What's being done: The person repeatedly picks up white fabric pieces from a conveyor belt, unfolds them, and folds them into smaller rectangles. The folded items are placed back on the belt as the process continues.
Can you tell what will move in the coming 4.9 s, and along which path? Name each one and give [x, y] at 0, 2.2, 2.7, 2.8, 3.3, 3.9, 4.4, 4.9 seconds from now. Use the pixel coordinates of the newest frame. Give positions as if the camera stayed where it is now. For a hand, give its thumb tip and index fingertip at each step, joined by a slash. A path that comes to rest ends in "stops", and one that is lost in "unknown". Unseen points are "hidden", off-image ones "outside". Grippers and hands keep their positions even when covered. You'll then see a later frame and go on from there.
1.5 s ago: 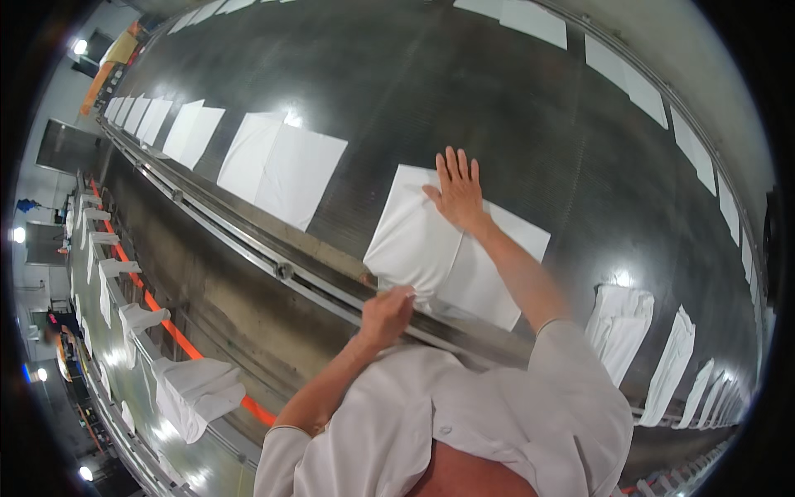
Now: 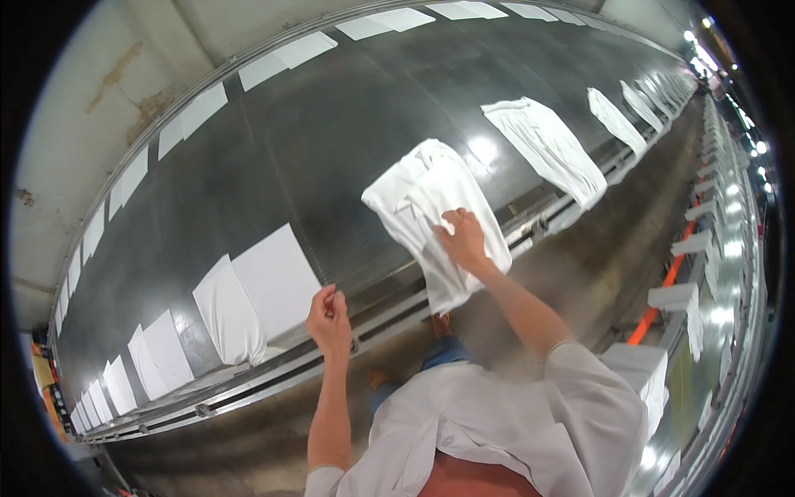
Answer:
white fabric piece: [435, 217] [455, 212] [457, 205] [449, 195] [425, 200] [422, 213] [424, 220] [422, 222]
left hand: [337, 296]/[335, 291] [341, 281]/[338, 277] [265, 272]/[273, 269] [264, 253]/[267, 247] [272, 262]/[280, 256] [271, 291]/[277, 288] [274, 304]/[281, 301] [277, 309]/[283, 306]
right hand: [438, 228]/[445, 219] [524, 191]/[527, 196] [538, 147]/[538, 154] [521, 129]/[522, 136] [489, 160]/[490, 167] [492, 183]/[494, 191] [498, 195]/[499, 202] [500, 197]/[500, 205]

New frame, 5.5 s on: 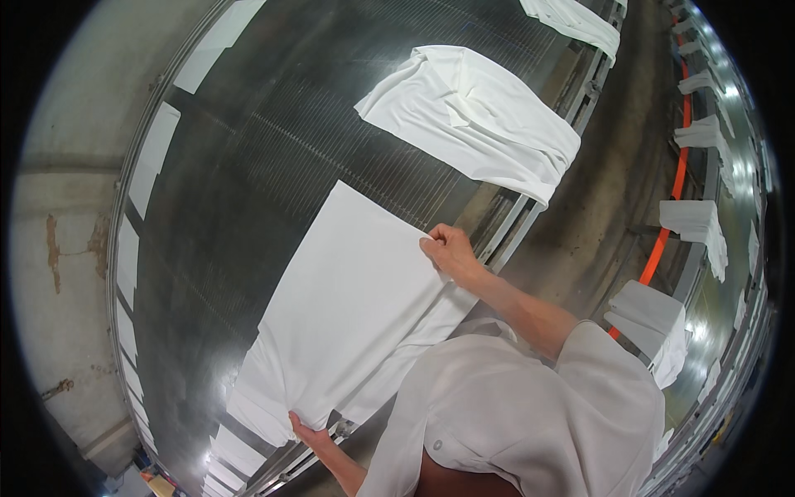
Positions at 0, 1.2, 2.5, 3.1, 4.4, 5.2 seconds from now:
white fabric piece: [350, 304] [355, 303] [362, 301] [367, 295] [351, 308] [340, 299]
left hand: [290, 411]/[293, 399] [295, 411]/[298, 401] [369, 243]/[350, 206] [367, 219]/[340, 190] [364, 419]/[370, 421] [353, 373]/[349, 367]
right hand: [423, 242]/[428, 248] [428, 243]/[433, 247] [433, 249]/[442, 248] [433, 249]/[442, 249] [479, 311]/[489, 305] [422, 304]/[426, 284]

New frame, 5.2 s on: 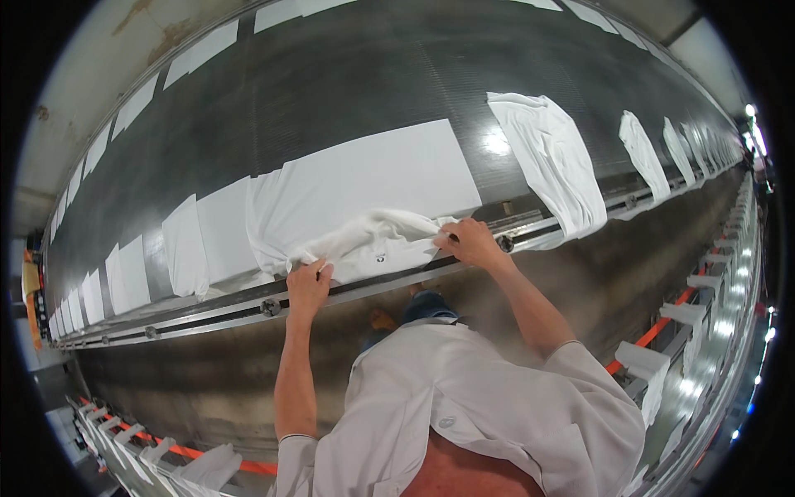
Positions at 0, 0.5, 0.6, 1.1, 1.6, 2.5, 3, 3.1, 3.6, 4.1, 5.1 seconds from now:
white fabric piece: [366, 199] [352, 199] [344, 201] [331, 206] [335, 199] [381, 183] [385, 180] [393, 172] stops
left hand: [326, 263]/[322, 260] [280, 277]/[273, 274] [265, 275]/[260, 274] [275, 268]/[273, 269] [293, 252]/[280, 246] [414, 234]/[410, 240] [423, 237]/[412, 243] [413, 240]/[403, 241] [399, 252]/[390, 246] [416, 236]/[411, 234] [512, 173]/[507, 171]
right hand: [437, 242]/[446, 234] [417, 227]/[422, 229] [382, 207]/[380, 207] [262, 183]/[254, 188] [270, 181]/[267, 186] [367, 135]/[362, 140] [356, 106]/[349, 95] [339, 105]/[336, 86] [376, 104]/[380, 89] [565, 197]/[570, 189] [600, 172]/[595, 173]

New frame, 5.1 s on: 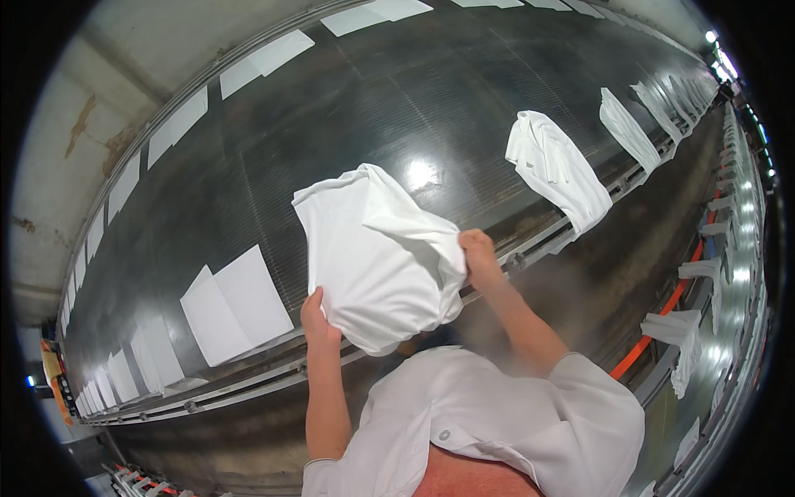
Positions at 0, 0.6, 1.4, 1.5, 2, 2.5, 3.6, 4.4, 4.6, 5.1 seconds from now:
white fabric piece: [376, 255] [411, 266] [413, 259] [413, 261] [394, 256] [376, 241] [380, 253] stops
left hand: [319, 286]/[325, 278] [323, 332]/[323, 320] [306, 301]/[307, 296] [297, 301]/[299, 298] [237, 269]/[242, 265] [251, 279]/[256, 277] [243, 302]/[248, 301] [250, 299]/[257, 296] stops
right hand: [459, 235]/[454, 237] [521, 179]/[518, 189] [496, 203]/[496, 206] [504, 199]/[505, 205] [495, 151]/[493, 157] [463, 186]/[462, 192] [461, 208]/[461, 215] stops

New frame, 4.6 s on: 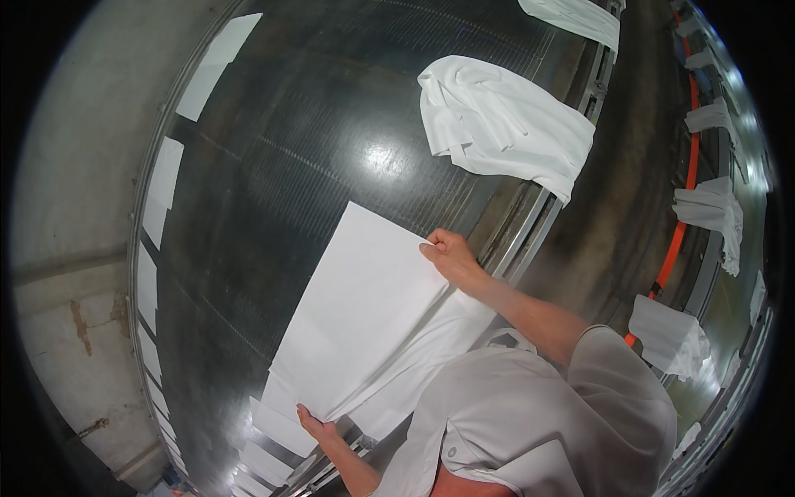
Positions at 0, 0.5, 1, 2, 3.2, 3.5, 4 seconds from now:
left hand: [299, 403]/[302, 394] [295, 405]/[299, 397] [238, 407]/[242, 394] [285, 400]/[290, 392] [295, 409]/[298, 399] [298, 405]/[300, 396] [299, 405]/[303, 396]
right hand: [422, 247]/[428, 253] [418, 249]/[425, 253] [364, 208]/[366, 216] [417, 247]/[422, 255] [424, 252]/[433, 258] [426, 249]/[434, 253] [425, 250]/[436, 252]

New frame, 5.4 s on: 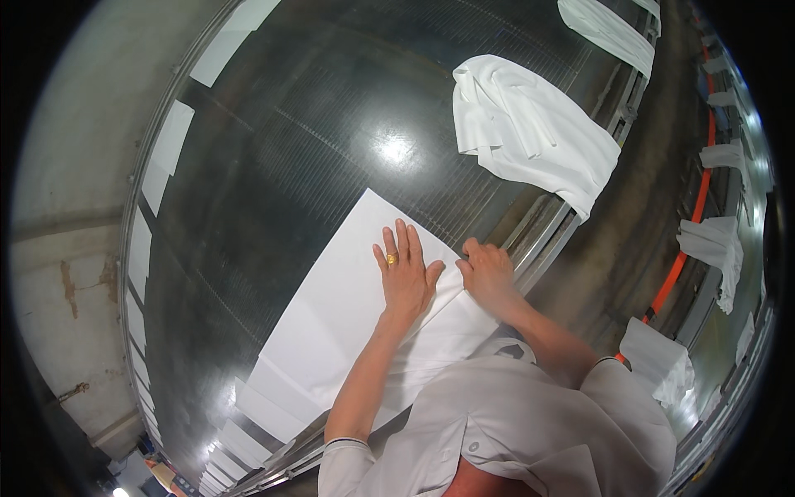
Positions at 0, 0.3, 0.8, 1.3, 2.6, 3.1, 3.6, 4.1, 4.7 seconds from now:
white fabric piece: [366, 311] [373, 312] [376, 314] [371, 315] [369, 345] [357, 320] [343, 320] [335, 327] [333, 349]
left hand: [435, 259]/[404, 226] [405, 229]/[375, 199] [415, 244]/[383, 213] [421, 299]/[396, 271] [381, 413]/[381, 411] [369, 387]/[362, 381] [336, 411]/[334, 411] [337, 386]/[333, 388] [330, 398]/[329, 400]
right hand: [459, 264]/[468, 256] [458, 269]/[468, 259] [460, 275]/[470, 264] [426, 275]/[430, 250] [481, 344]/[482, 339] [432, 334]/[437, 310] [424, 321]/[430, 310] [270, 345]/[266, 350] [264, 333]/[265, 334]

